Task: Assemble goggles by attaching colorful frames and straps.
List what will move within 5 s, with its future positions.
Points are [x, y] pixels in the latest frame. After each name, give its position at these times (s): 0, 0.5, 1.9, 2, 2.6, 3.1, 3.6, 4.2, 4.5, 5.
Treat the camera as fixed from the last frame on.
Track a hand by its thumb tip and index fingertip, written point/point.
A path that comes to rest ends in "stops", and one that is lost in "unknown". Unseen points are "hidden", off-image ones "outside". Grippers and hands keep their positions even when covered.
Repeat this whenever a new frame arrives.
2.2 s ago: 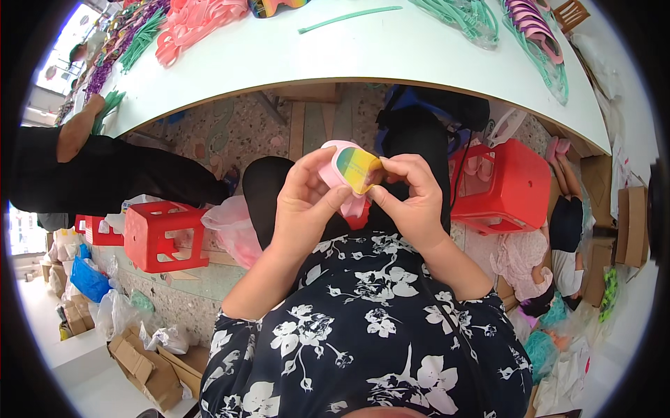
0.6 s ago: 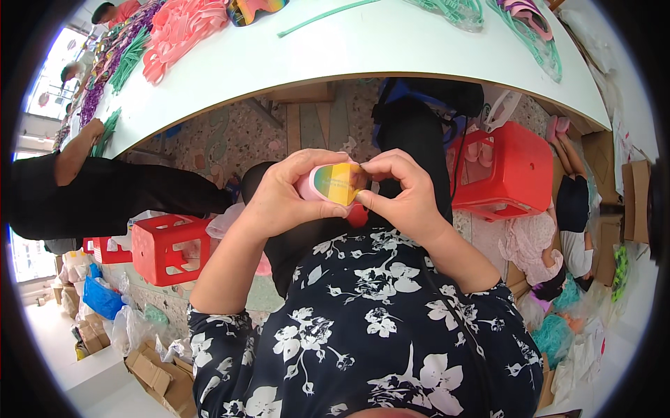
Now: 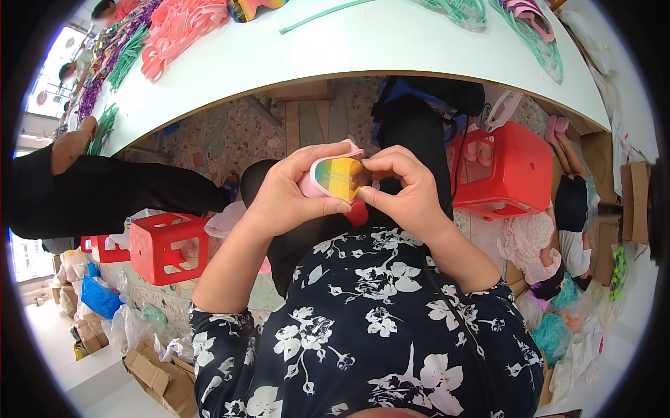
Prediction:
rainbow mirrored goggle lens: [341, 178] [344, 180] [341, 193] [337, 192] [332, 195] [340, 193] [354, 196] [357, 196] [358, 195] [352, 188]
pink silicone goggle gasket: [310, 183] [312, 185] [335, 212] [346, 215] [344, 213] [345, 202] [355, 210] [349, 211] [349, 210] [354, 207]
left hand: [350, 210]/[348, 148] [351, 212]/[347, 158] [336, 225]/[342, 170] [337, 221]/[341, 168] [332, 233]/[336, 168] [332, 209]/[336, 169] [347, 207]/[345, 172] [339, 208]/[336, 173] [339, 207]/[335, 173] [330, 194]/[324, 164]
right hand: [361, 191]/[366, 168] [367, 193]/[367, 168] [373, 186]/[365, 175] [367, 199]/[362, 172] [360, 227]/[363, 184] [358, 215]/[357, 176] [374, 212]/[362, 172] [378, 179]/[363, 175] [375, 179]/[352, 172] [400, 181]/[371, 171]

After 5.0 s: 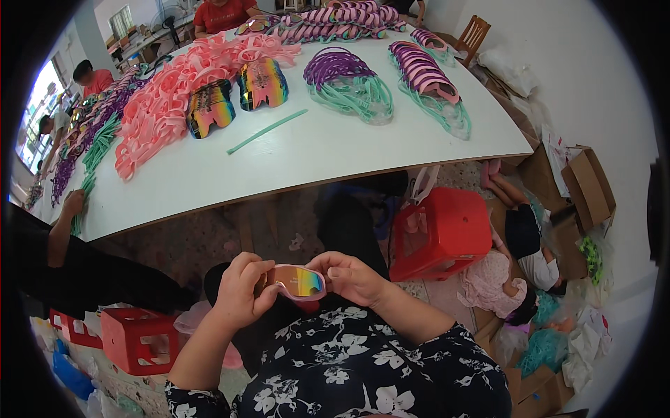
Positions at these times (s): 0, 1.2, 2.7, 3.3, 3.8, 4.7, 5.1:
rainbow mirrored goggle lens: [294, 281] [297, 274] [290, 271] [293, 278] [294, 276] [299, 260] [296, 252]
pink silicone goggle gasket: [298, 296] [301, 289] [293, 285] [301, 294] [304, 292] [310, 273] [306, 266]
left hand: [278, 288]/[271, 265] [281, 284]/[272, 265] [281, 286]/[266, 265] [283, 290]/[269, 269] [287, 292]/[271, 271] [291, 275]/[275, 259] [292, 269]/[275, 254]
right hand: [330, 270]/[308, 266] [330, 263]/[318, 261] [331, 262]/[314, 254] [326, 269]/[316, 263] [326, 273]/[315, 260] [317, 286]/[322, 246] [316, 292]/[317, 249]

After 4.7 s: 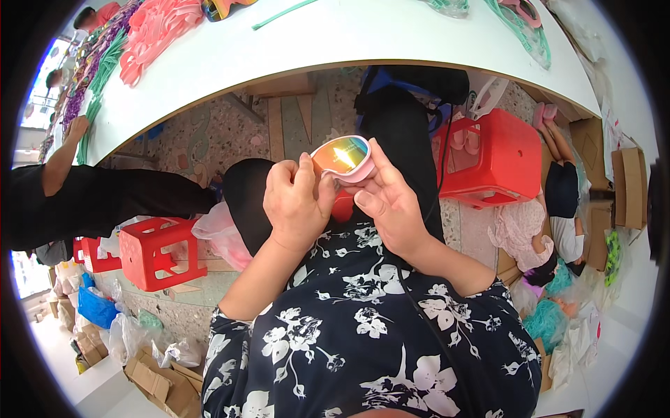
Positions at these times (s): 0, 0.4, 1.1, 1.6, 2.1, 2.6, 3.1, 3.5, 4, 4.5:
rainbow mirrored goggle lens: [338, 157] [336, 147] [349, 162] [354, 165] [356, 166] [351, 179] [360, 192] [362, 189] [358, 193] [360, 155]
pink silicone goggle gasket: [351, 175] [346, 165] [360, 178] [372, 181] [373, 182] [358, 198] [351, 201] [363, 198] [359, 208] [355, 166]
left hand: [326, 176]/[307, 154] [328, 167]/[308, 148] [343, 184]/[322, 162] [357, 193]/[325, 163] [360, 197]/[329, 165] [340, 192]/[327, 167] [346, 203]/[338, 179] [365, 214]/[345, 184] [346, 193]/[338, 177] [270, 143]/[285, 143]
right hand: [359, 194]/[369, 143] [356, 201]/[363, 145] [365, 174]/[354, 164] [352, 185]/[354, 162] [352, 181]/[353, 164] [374, 209]/[384, 179] [352, 204]/[356, 177] [361, 192]/[361, 179] [357, 206]/[354, 178] [371, 177]/[372, 157]

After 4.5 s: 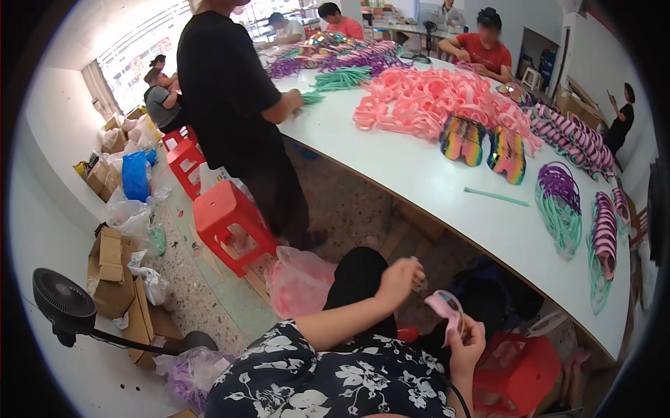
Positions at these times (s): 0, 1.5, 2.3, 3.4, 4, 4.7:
rainbow mirrored goggle lens: [455, 312] [437, 297] [454, 321] [443, 286] [469, 336] [463, 343]
pink silicone goggle gasket: [447, 317] [428, 301] [445, 314] [435, 289] [466, 333] [460, 346]
purple goggle frame with teal strap: hidden hidden [451, 324] [438, 294] [468, 342] [464, 341]
left hand: [415, 263]/[419, 270] [439, 311]/[441, 308] [455, 332]/[462, 327] [448, 298]/[453, 293] [473, 342]/[474, 318] [466, 342]/[471, 326]
right hand: [451, 330]/[460, 318] [589, 191]/[582, 191] [465, 333]/[469, 326] [448, 320]/[442, 319] [477, 329]/[477, 325] [470, 350]/[475, 346]

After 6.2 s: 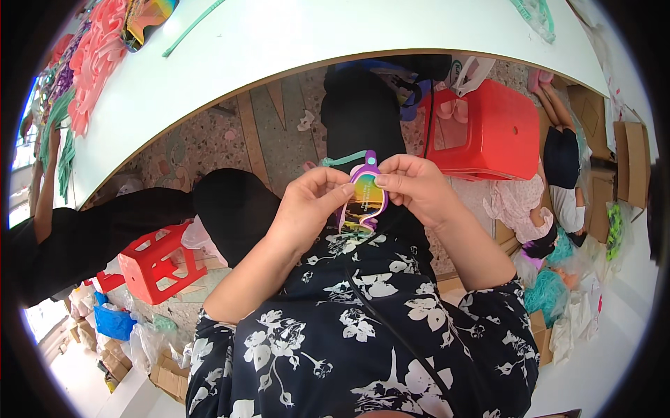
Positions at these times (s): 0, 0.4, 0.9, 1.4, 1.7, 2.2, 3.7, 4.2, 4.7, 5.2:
rainbow mirrored goggle lens: [364, 200] [362, 192] [360, 195] [360, 186] [357, 198] [326, 173] [338, 188] [338, 190] [338, 194] [358, 203]
pink silicone goggle gasket: [362, 205] [354, 184] [347, 183] [357, 187] [356, 190] [322, 181] [337, 196] [336, 198] [337, 202] [353, 207]
purple goggle frame with teal strap: [364, 196] [362, 189] [360, 191] [360, 184] [357, 195] [329, 175] [338, 191] [337, 193] [337, 197] [356, 203]
left hand: [350, 189]/[351, 185] [346, 199]/[342, 191] [349, 215]/[334, 214] [352, 198]/[337, 189] [352, 199]/[340, 187] [290, 175]/[286, 165] [311, 174]/[313, 163] [313, 174]/[315, 163] [313, 175]/[316, 163] [334, 187]/[340, 172]
right hand: [378, 178]/[376, 175] [376, 170]/[378, 171] [363, 210]/[378, 189] [377, 192]/[363, 164] [373, 197]/[341, 177] [332, 200]/[350, 154] [330, 223]/[355, 176] [331, 225]/[353, 179] [333, 221]/[351, 183] [364, 172]/[364, 173]

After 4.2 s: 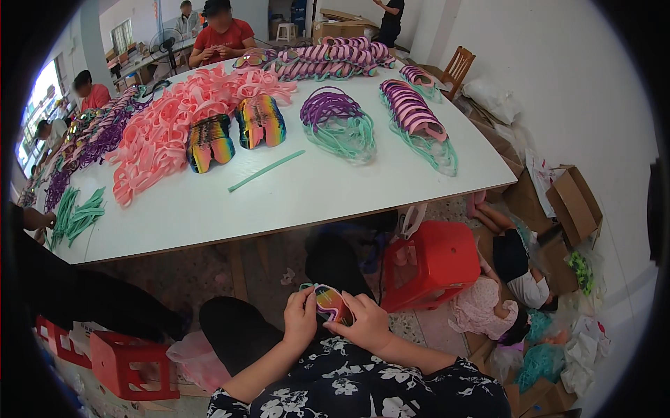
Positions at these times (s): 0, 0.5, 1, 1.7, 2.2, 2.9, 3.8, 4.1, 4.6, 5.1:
rainbow mirrored goggle lens: [331, 304] [332, 305] [346, 310] [355, 314] [356, 307] stops
pink silicone goggle gasket: [330, 309] [332, 311] [343, 313] [352, 323] [352, 316] [342, 298] stops
purple goggle frame with teal strap: [331, 306] [332, 308] [345, 310] [354, 310] [355, 302] [350, 306] stops
left hand: [313, 295]/[313, 289] [313, 296]/[314, 289] [330, 300]/[333, 290] [350, 301]/[347, 302] [351, 295]/[347, 295] [334, 300]/[336, 302] [338, 311]/[334, 304] [347, 317]/[331, 311] [350, 318]/[343, 311] [344, 320]/[335, 304]
right hand: [328, 326]/[342, 294] [331, 320]/[342, 294] [348, 290]/[348, 292] [356, 299]/[354, 297] [356, 294]/[353, 291] [352, 312]/[353, 286] [347, 303]/[345, 283] [347, 305]/[349, 283] stops

